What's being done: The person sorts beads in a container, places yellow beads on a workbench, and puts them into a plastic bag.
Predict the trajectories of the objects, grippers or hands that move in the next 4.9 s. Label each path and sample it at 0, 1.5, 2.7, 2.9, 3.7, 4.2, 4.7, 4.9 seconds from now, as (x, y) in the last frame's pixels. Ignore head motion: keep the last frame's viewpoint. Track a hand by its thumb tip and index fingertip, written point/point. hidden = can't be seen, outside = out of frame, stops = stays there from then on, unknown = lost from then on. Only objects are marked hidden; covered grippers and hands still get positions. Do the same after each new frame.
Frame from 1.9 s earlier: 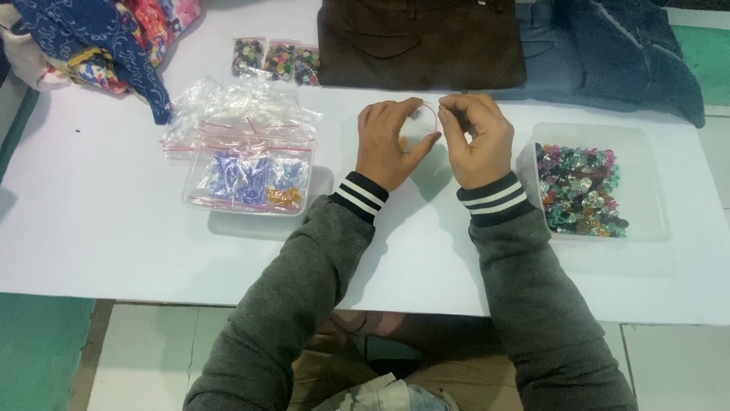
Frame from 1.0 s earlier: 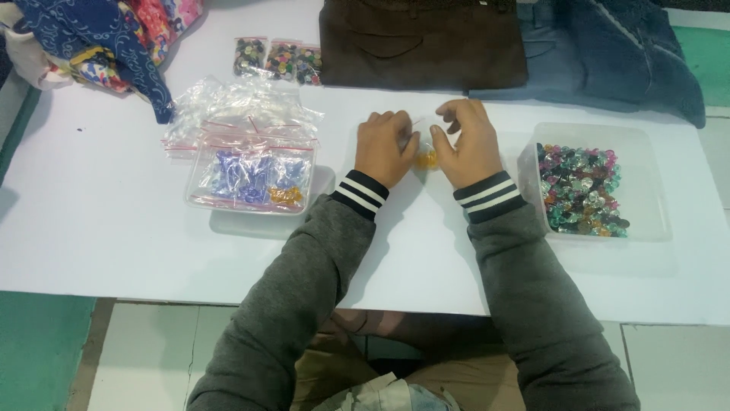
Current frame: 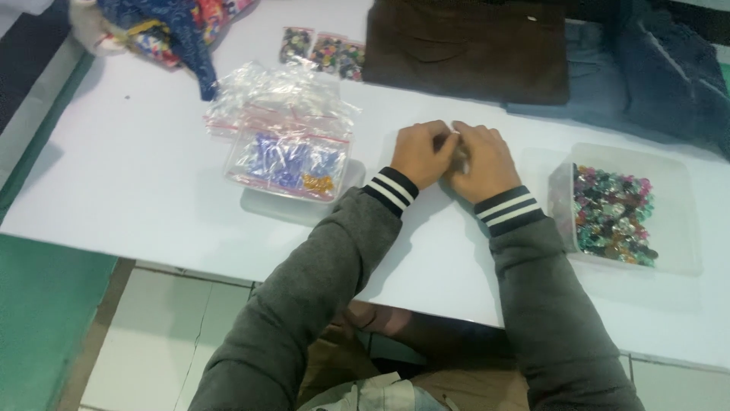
small zip bag of yellow beads: (455, 152) (364, 168) (281, 170) stops
left hand: (457, 136)/(451, 140) (342, 193)/(337, 187) (327, 230)/(334, 219) (398, 232)/(410, 223) (542, 166)/(536, 137) (574, 209)/(607, 188) (576, 201)/(593, 192) (576, 198)/(598, 186)
right hand: (456, 172)/(453, 128) (359, 163)/(363, 153) (353, 188)/(356, 179) (414, 199)/(420, 179) (478, 283)/(484, 257) (639, 249)/(644, 232) (609, 224)/(609, 207) (622, 211)/(622, 191)

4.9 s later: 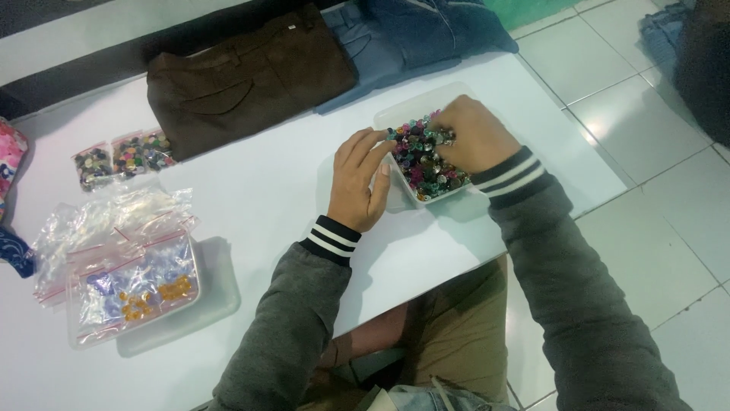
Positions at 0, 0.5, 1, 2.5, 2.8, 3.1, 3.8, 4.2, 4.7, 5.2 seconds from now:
left hand: (382, 165)/(395, 143) (382, 164)/(392, 146) (383, 163)/(393, 145) (411, 157)/(413, 139) (400, 154)/(405, 140) stops
right hand: (440, 143)/(431, 128) (442, 143)/(433, 133) (418, 135)/(418, 128) (412, 143)/(407, 153) (413, 160)/(407, 161) (434, 129)/(428, 130) (416, 139)/(412, 140) (424, 139)/(423, 142) (418, 149)/(416, 147) (427, 148)/(421, 139)

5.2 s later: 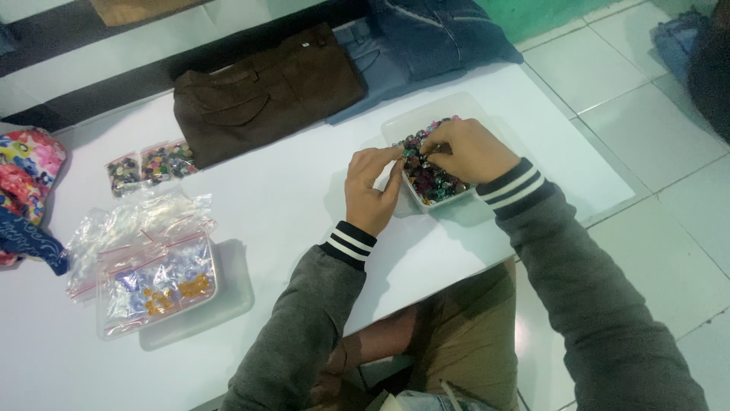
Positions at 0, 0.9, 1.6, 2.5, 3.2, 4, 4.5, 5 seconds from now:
yellow bead: (403, 156) (327, 177) (289, 194) stops
yellow bead: hidden (331, 175) (291, 195) (295, 194) (302, 191) stops
left hand: (399, 163)/(404, 148) (330, 180)/(328, 167) (288, 202)/(283, 189) (291, 202)/(284, 188) (431, 186)/(440, 172) (423, 166)/(423, 158) (421, 165)/(421, 166) (421, 151)/(424, 150)
right hand: (429, 156)/(424, 148) (336, 179)/(328, 174) (296, 199)/(291, 192) (300, 196)/(296, 184) (497, 168)/(484, 166) (473, 159)/(445, 141) (469, 157)/(447, 146) (479, 173)/(472, 184)

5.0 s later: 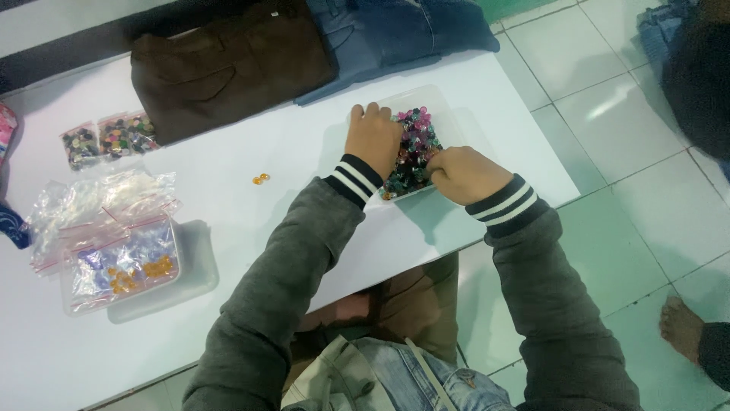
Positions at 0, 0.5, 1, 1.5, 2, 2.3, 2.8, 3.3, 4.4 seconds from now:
left hand: (385, 142)/(388, 142) (372, 158)/(374, 158) (373, 144)/(373, 148) (384, 140)/(391, 133) (395, 126)/(396, 114) (394, 135)/(398, 129) (399, 136)/(404, 136) (397, 129)/(400, 123) (388, 142)/(396, 127)
right hand: (436, 170)/(430, 179) (425, 151)/(418, 133) (405, 136)/(395, 126) (424, 135)/(416, 128) (427, 137)/(419, 136) (424, 149)/(422, 150) (422, 132)/(411, 115) (423, 154)/(410, 133) (408, 139)/(401, 139)

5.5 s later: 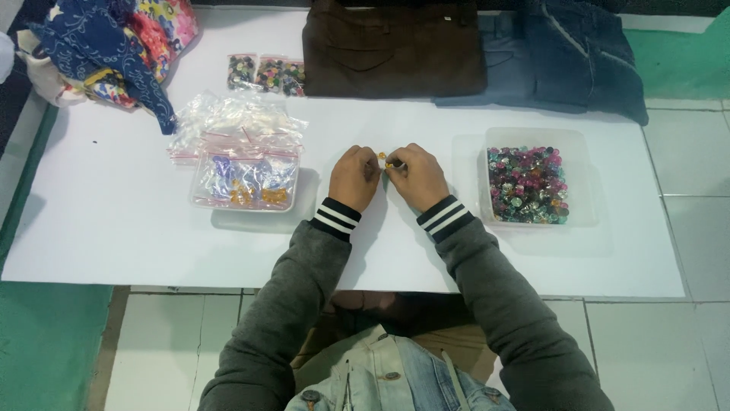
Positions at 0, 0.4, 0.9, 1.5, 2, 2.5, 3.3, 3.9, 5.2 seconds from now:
left hand: (374, 171)/(373, 170) (373, 169)/(372, 163) (369, 166)/(373, 155) (384, 211)/(385, 192) (498, 217)/(508, 204) (503, 190)/(503, 196) (514, 181)/(514, 184) (522, 164)/(523, 169) (515, 168)/(514, 169)
right hand: (391, 171)/(389, 163) (385, 170)/(386, 160) (385, 168)/(386, 153) (398, 216)/(403, 191) (581, 208)/(570, 194) (543, 196)/(537, 188) (557, 186)/(546, 161) (547, 191)/(542, 180) (529, 195)/(528, 184)

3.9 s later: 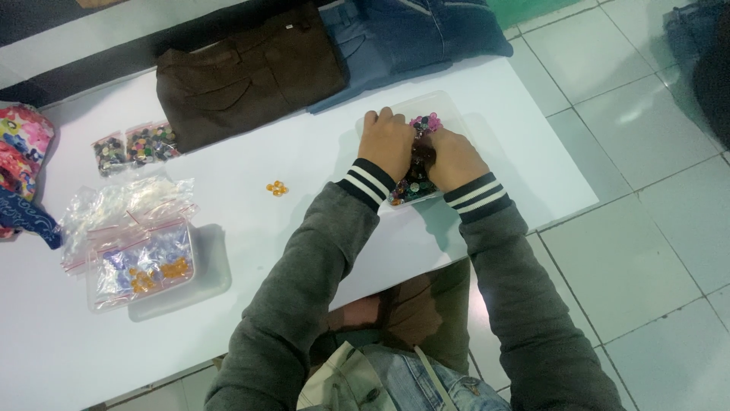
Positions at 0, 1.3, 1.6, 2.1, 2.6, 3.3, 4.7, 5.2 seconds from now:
few yellow beads: hidden hidden hidden hidden hidden (405, 143) (275, 199) (272, 200)
left hand: (400, 141)/(402, 145) (393, 148)/(395, 149) (396, 151)/(402, 144) (404, 151)/(411, 143) (405, 148)/(409, 139) (399, 152)/(398, 144) (272, 206)/(261, 192) (271, 206)/(269, 200)
right hand: (430, 158)/(425, 148) (411, 170)/(410, 159) (420, 152)/(412, 142) (425, 144)/(412, 131) (420, 141)/(411, 131) (417, 144)/(406, 136) (281, 201)/(281, 193) (277, 202)/(278, 197)

